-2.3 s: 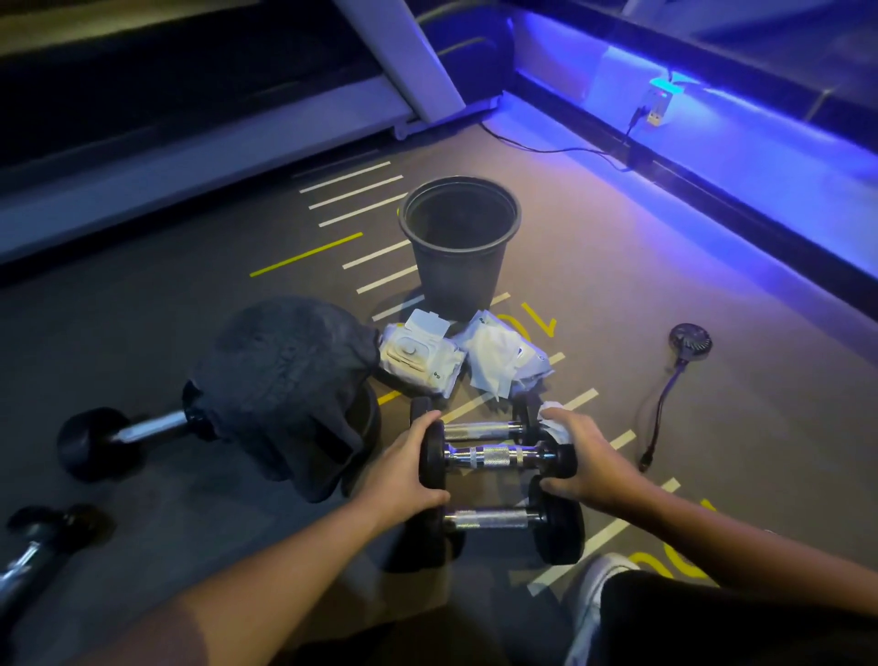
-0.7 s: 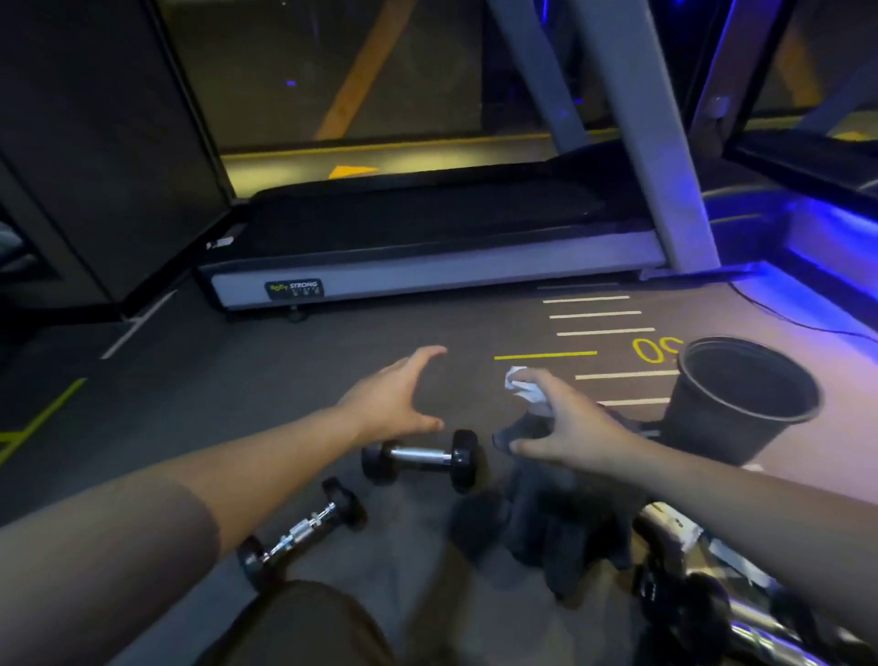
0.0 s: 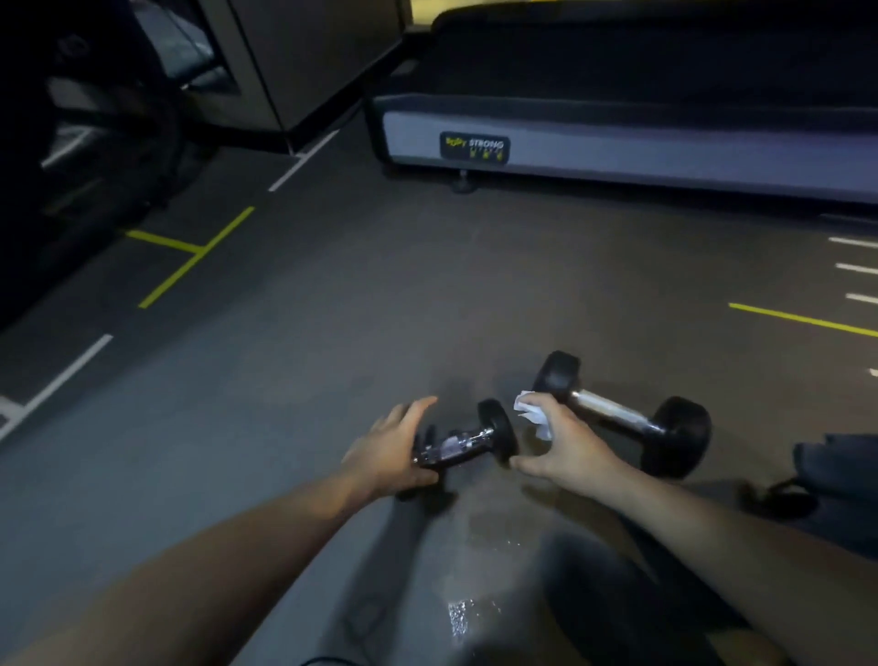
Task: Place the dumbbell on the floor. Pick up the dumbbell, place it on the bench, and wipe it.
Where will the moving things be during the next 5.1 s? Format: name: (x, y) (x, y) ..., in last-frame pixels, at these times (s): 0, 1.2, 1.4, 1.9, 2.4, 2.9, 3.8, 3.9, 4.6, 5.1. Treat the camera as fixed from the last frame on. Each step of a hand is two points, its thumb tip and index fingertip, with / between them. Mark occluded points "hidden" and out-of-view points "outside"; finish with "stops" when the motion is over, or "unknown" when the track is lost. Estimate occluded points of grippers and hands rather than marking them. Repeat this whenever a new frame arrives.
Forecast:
small black dumbbell with ridged chrome handle: (457, 445) (504, 448) (578, 419) outside outside outside outside outside outside outside
white wet wipe: (532, 413) (557, 409) (654, 377) outside outside outside outside outside outside outside
left hand: (435, 479)/(433, 393) (464, 501)/(461, 429) (528, 479)/(525, 392) outside outside outside outside outside outside outside
right hand: (510, 468)/(512, 404) (561, 458)/(542, 405) (648, 438)/(636, 368) outside outside outside outside outside outside outside

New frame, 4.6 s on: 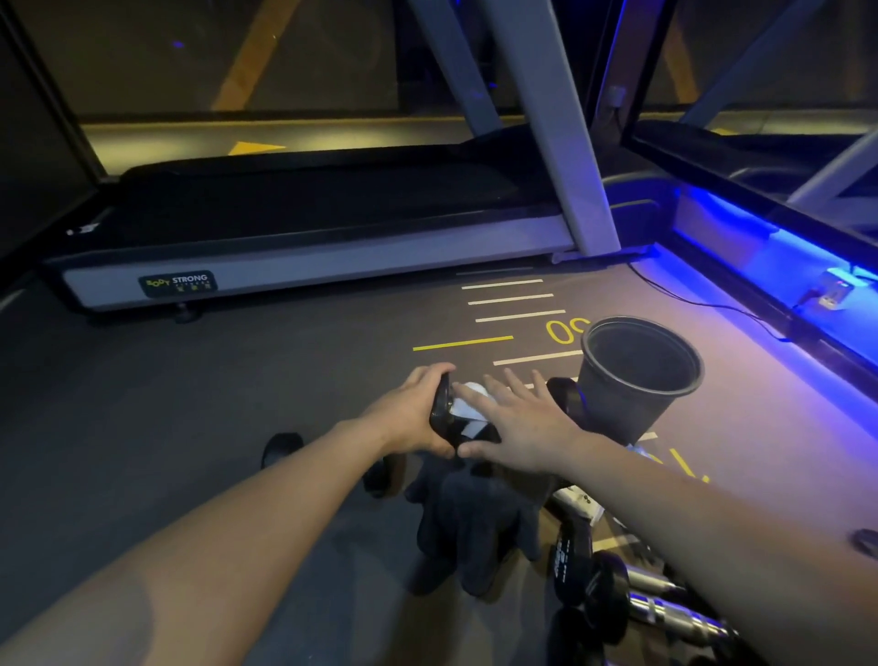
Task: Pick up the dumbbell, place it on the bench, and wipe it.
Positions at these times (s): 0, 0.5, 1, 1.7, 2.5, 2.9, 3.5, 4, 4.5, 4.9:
white wet wipe: (469, 408) (474, 409) (475, 413) (517, 415) (511, 428) (511, 421) (509, 420) (525, 423) (513, 428) (499, 425)
right hand: (460, 446)/(457, 380) (485, 402)/(480, 385) (475, 426)/(473, 395) (531, 429)/(528, 394) (526, 425)/(515, 411) (520, 408)/(519, 389) (518, 435)/(509, 395) (537, 421)/(515, 394) (518, 429)/(534, 415) (492, 428)/(494, 406)

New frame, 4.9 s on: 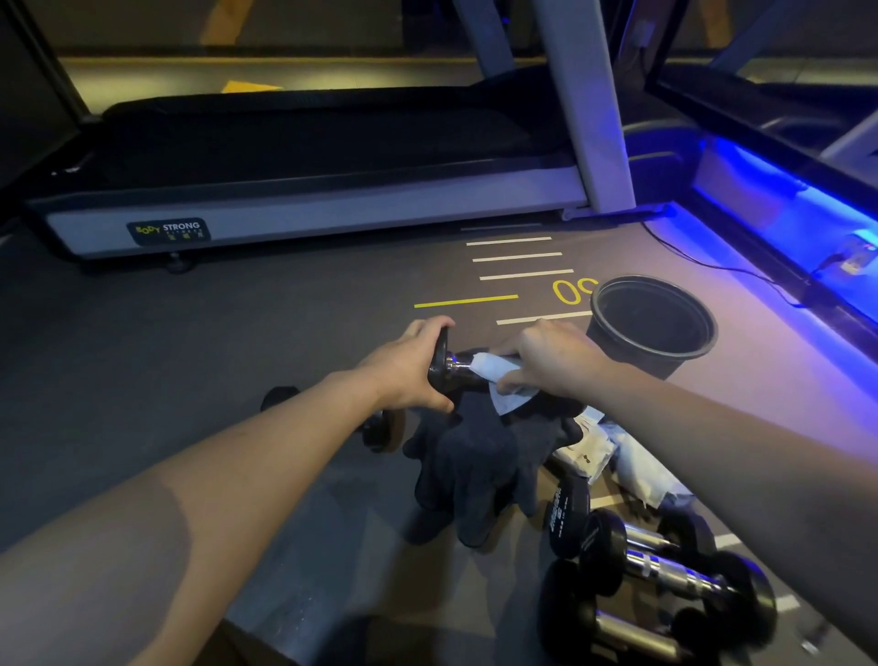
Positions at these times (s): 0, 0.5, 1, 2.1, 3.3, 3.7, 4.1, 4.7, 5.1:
white wet wipe: (503, 382) (466, 373) (515, 381) (466, 371) (460, 375) (458, 370) (467, 377) (521, 377) (517, 376)
right hand: (496, 385)/(499, 363) (471, 381)/(471, 352) (527, 381)/(527, 359) (458, 383)/(482, 366) (451, 385)/(466, 361) (465, 399)/(472, 368) (461, 384)/(478, 351) (522, 391)/(550, 360) (519, 390)/(557, 371)

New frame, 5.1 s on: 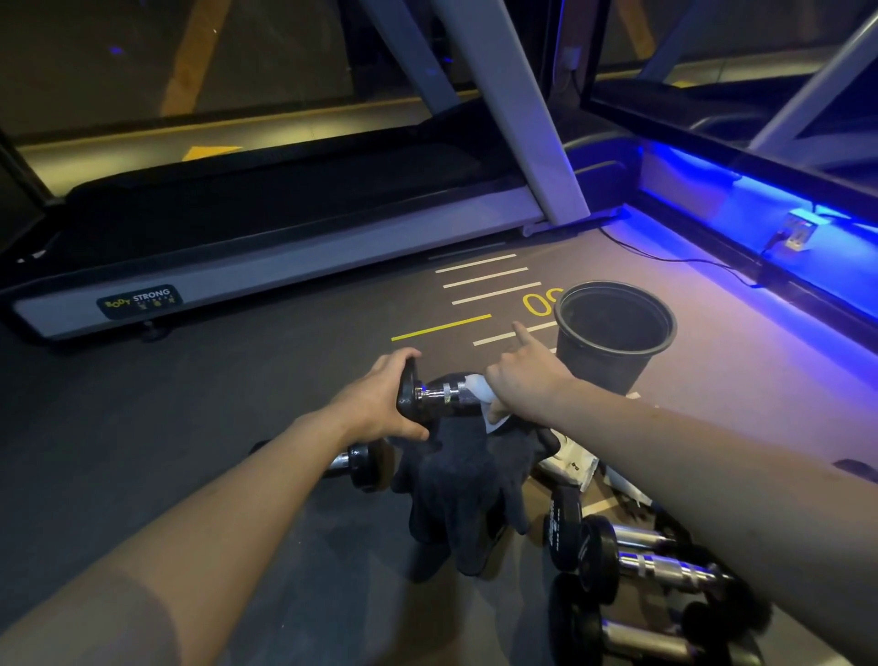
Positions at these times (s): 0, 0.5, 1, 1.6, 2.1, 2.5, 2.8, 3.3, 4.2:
white wet wipe: (484, 397) (472, 400) (469, 399) (491, 398) (493, 399) (477, 399) (454, 402) (489, 398) (447, 402)
right hand: (489, 410)/(520, 387) (473, 415)/(488, 385) (475, 422)/(483, 393) (483, 411)/(476, 357) (505, 406)/(477, 369) (487, 405)/(487, 379) (461, 410)/(454, 388) (499, 410)/(498, 381) (448, 413)/(465, 386)

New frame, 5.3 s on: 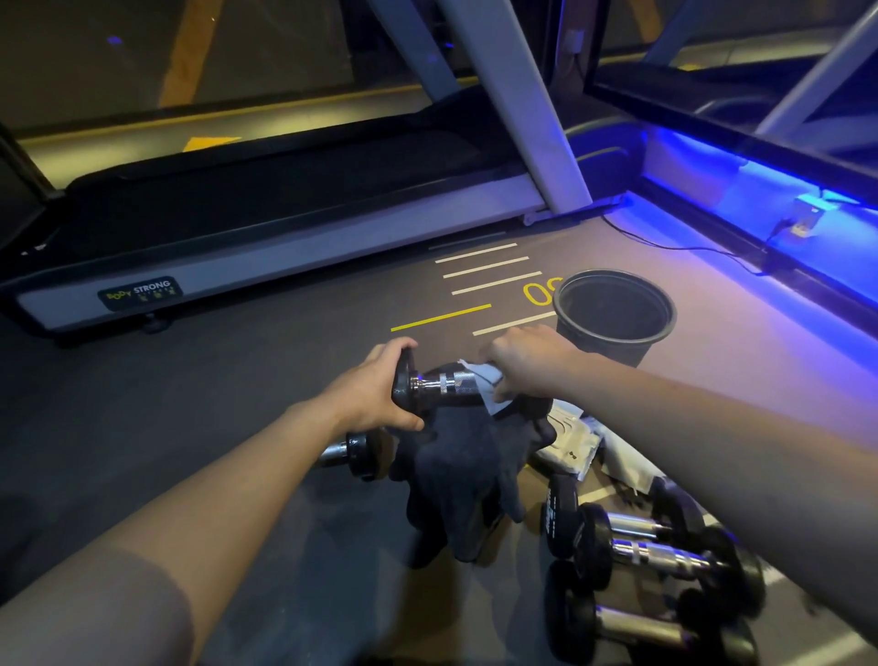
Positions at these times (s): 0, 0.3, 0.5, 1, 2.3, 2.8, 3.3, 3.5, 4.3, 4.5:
white wet wipe: (488, 384) (474, 390) (468, 390) (444, 387) (467, 374) (464, 377) (463, 379) (457, 380) (431, 380) (437, 381)
right hand: (497, 395)/(500, 369) (475, 398)/(483, 370) (470, 403)/(484, 377) (444, 407)/(449, 379) (519, 389)/(503, 376) (489, 383)/(488, 372) (470, 385)/(471, 359) (462, 388)/(462, 363) (421, 396)/(428, 371) (433, 391)/(434, 367)

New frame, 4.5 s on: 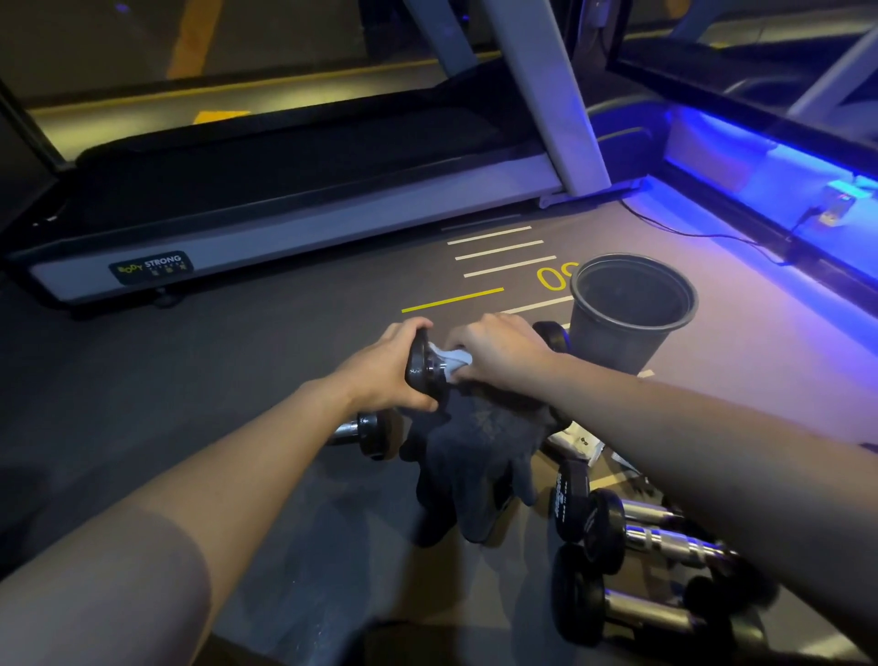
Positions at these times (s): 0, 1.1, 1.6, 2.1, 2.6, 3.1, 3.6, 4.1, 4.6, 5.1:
white wet wipe: (453, 361) (486, 355) (491, 359) (498, 358) (499, 360) (499, 360) (497, 368) (496, 368) (487, 366) (453, 370)
right hand: (448, 371)/(450, 348) (502, 387)/(504, 360) (499, 384)/(491, 363) (502, 371)/(491, 346) (504, 370)/(486, 340) (495, 371)/(485, 342) (495, 368)/(484, 352) (490, 377)/(484, 347) (483, 380)/(479, 350) (445, 375)/(443, 354)

